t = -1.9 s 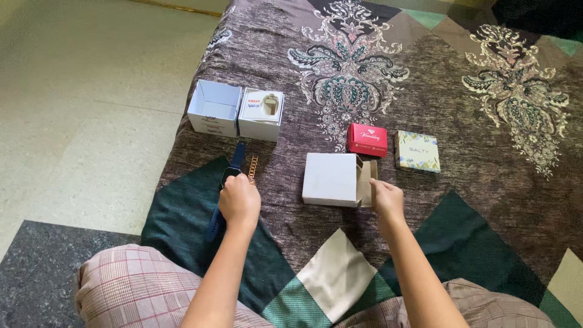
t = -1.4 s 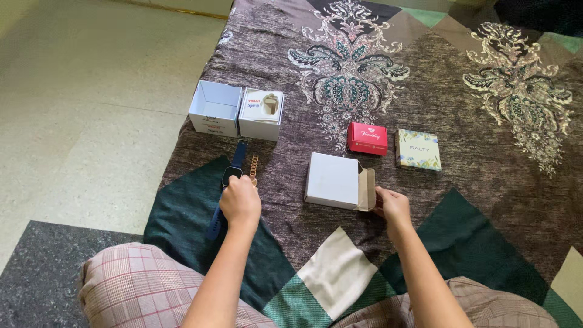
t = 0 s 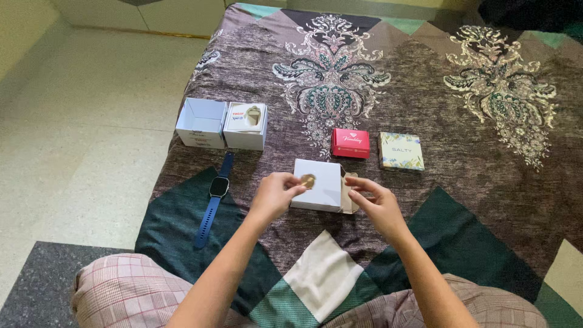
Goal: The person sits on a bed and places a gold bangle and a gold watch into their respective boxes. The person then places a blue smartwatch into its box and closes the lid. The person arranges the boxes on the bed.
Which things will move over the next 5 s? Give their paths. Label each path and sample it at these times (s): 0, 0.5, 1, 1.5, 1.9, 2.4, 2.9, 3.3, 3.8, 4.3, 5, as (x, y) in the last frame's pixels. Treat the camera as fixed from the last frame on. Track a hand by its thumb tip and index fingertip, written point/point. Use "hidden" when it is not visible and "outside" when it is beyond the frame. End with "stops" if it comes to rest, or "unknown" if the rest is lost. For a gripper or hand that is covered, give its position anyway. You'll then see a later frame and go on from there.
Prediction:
gold chain-link watch: (307, 181) (351, 187) (368, 190) (364, 188) (363, 192) (366, 191) (373, 187) (373, 188) (367, 193) (367, 192) (352, 166)
left hand: (304, 188)/(299, 181) (345, 194)/(340, 190) (362, 194)/(357, 192) (366, 192)/(357, 179) (366, 194)/(357, 179) (356, 197)/(356, 169) (350, 211)/(349, 175) (351, 215)/(346, 169) (342, 228)/(340, 167) (328, 225)/(340, 165) (330, 211)/(309, 145)
right hand: (349, 193)/(346, 181) (362, 192)/(352, 183) (375, 193)/(369, 187) (376, 194)/(368, 187) (371, 198)/(362, 189) (372, 195)/(366, 191) (381, 191)/(374, 186) (381, 193)/(375, 188) (373, 198)/(367, 193) (375, 197)/(370, 191) (364, 173)/(357, 167)

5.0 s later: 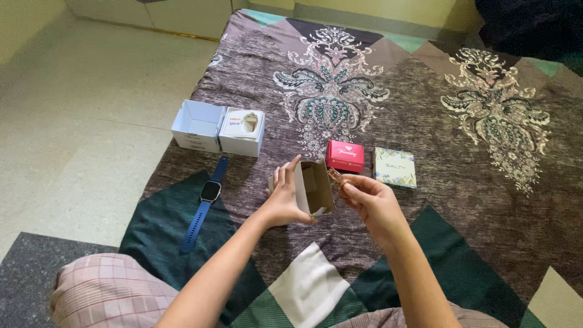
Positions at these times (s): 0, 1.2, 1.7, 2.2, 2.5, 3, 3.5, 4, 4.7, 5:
plain white cardboard box: (302, 190) (286, 192) (289, 192) (290, 192) (290, 191) (290, 189) (299, 189) (312, 194) (313, 204) (311, 207)
left hand: (314, 223)/(298, 155) (302, 225)/(268, 159) (303, 223)/(273, 159) (302, 224)/(276, 158) (301, 224)/(274, 159) (300, 223)/(274, 158) (309, 225)/(279, 156) (322, 206)/(292, 162) (302, 210)/(291, 188) (294, 196)/(289, 194)
right hand: (350, 188)/(343, 181) (292, 192)/(287, 179) (298, 192)/(291, 174) (300, 188)/(293, 176) (292, 186)/(287, 174) (315, 184)/(320, 176) (329, 185)/(322, 185) (348, 176)/(343, 174) (344, 204)/(344, 197) (343, 204)/(342, 202)

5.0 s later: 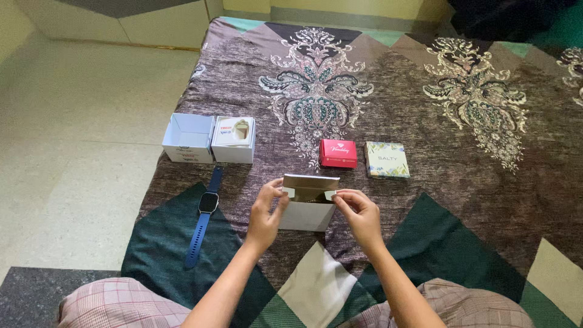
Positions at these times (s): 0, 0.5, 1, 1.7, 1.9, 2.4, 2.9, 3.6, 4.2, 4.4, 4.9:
plain white cardboard box: (307, 206) (307, 208) (308, 211) (308, 211) (307, 211) (310, 207) (310, 205) (309, 207) (306, 205) (308, 203) (304, 191)
left hand: (289, 196)/(284, 196) (289, 200)/(284, 181) (292, 210)/(291, 192) (292, 205)/(293, 195) (292, 206)/(294, 196) (292, 206)/(298, 197) (296, 209)/(298, 199) (295, 209)/(296, 201) (289, 218)/(285, 183) (289, 219)/(279, 180) (286, 206)/(277, 188)
right hand: (338, 200)/(336, 198) (334, 206)/(334, 185) (337, 209)/(333, 194) (334, 208)/(331, 197) (334, 208)/(331, 198) (335, 206)/(330, 198) (335, 209)/(330, 201) (333, 214)/(328, 204) (324, 220)/(333, 190) (325, 223)/(342, 187) (322, 213)/(328, 193)

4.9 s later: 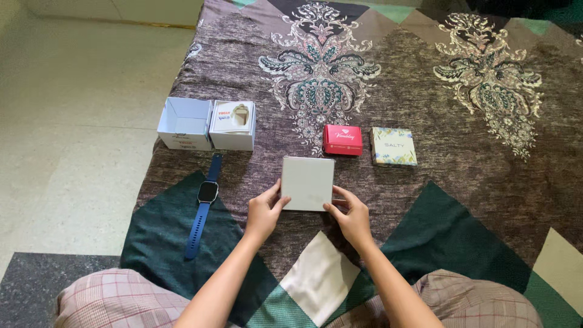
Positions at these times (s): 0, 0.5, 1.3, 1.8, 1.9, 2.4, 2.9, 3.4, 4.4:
plain white cardboard box: (307, 183) (301, 162) (303, 133) stops
blue smartwatch: (208, 192) (208, 192) (208, 192) (208, 192) (208, 192) (208, 192) (208, 192) (214, 191) (245, 184)
left hand: (288, 199)/(280, 179) (289, 184)/(277, 162) (289, 155)/(279, 141) (289, 161)/(277, 142) (289, 166)/(277, 142) (287, 184)/(274, 153) (279, 199)/(267, 171) (226, 194)/(218, 172) (241, 192)/(240, 183)
right hand: (325, 205)/(332, 185) (322, 188)/(326, 170) (320, 159)/(327, 155) (322, 163)/(328, 154) (321, 168)/(330, 157) (315, 188)/(332, 167) (305, 208)/(325, 176) (273, 207)/(280, 177) (241, 199)/(256, 182)

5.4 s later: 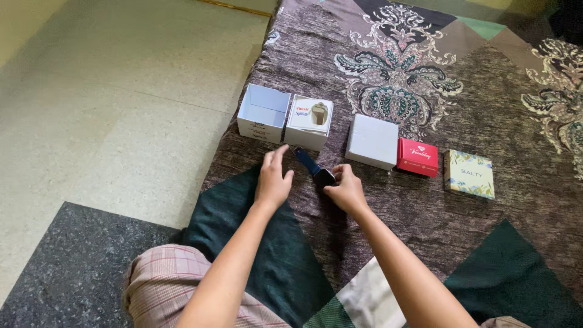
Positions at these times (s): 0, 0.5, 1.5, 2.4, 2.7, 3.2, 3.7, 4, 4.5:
blue smartwatch: (325, 179) (326, 167) (348, 198) (380, 245) (391, 248) (384, 238) (400, 246) (410, 253) (414, 249)
white smartwatch box base with printed insert: (309, 121) (311, 121) (326, 154) (352, 194) (366, 194) (363, 179) (379, 187) (388, 191) (392, 194)
left hand: (291, 171)/(286, 145) (307, 164)/(282, 134) (305, 183)/(300, 164) (331, 219)/(326, 191) (344, 218)/(341, 189) (344, 205)/(339, 174) (357, 212)/(357, 181) (369, 218)/(366, 187) (415, 265)/(422, 228)
right hand: (325, 189)/(335, 170) (318, 175)/(334, 133) (342, 206)/(346, 160) (372, 253)/(375, 203) (381, 257)/(387, 204) (377, 243)/(385, 190) (393, 252)/(402, 201) (401, 257)/(412, 208) (418, 251)/(411, 237)

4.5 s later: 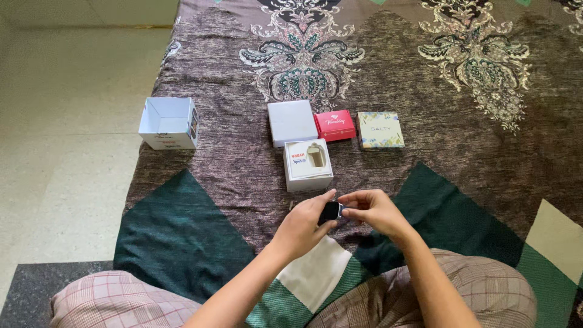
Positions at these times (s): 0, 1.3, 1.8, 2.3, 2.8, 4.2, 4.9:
blue smartwatch: (330, 211) (304, 141) (305, 140) (293, 129) (303, 142) (291, 158) (302, 168)
white smartwatch box base with printed insert: (308, 165) (308, 165) (308, 165) (308, 165) (308, 165) (316, 176) (317, 194)
left hand: (333, 225)/(331, 190) (318, 163)/(306, 126) (316, 159)/(308, 125) (307, 144)/(293, 113) (314, 155)/(304, 126) (304, 169)/(282, 145) (312, 184)/(295, 150)
right hand: (344, 213)/(339, 202) (324, 208)/(326, 170) (324, 205)/(325, 169) (324, 205)/(324, 170) (322, 204)/(334, 168) (336, 205)/(341, 174) (343, 207)/(341, 188)

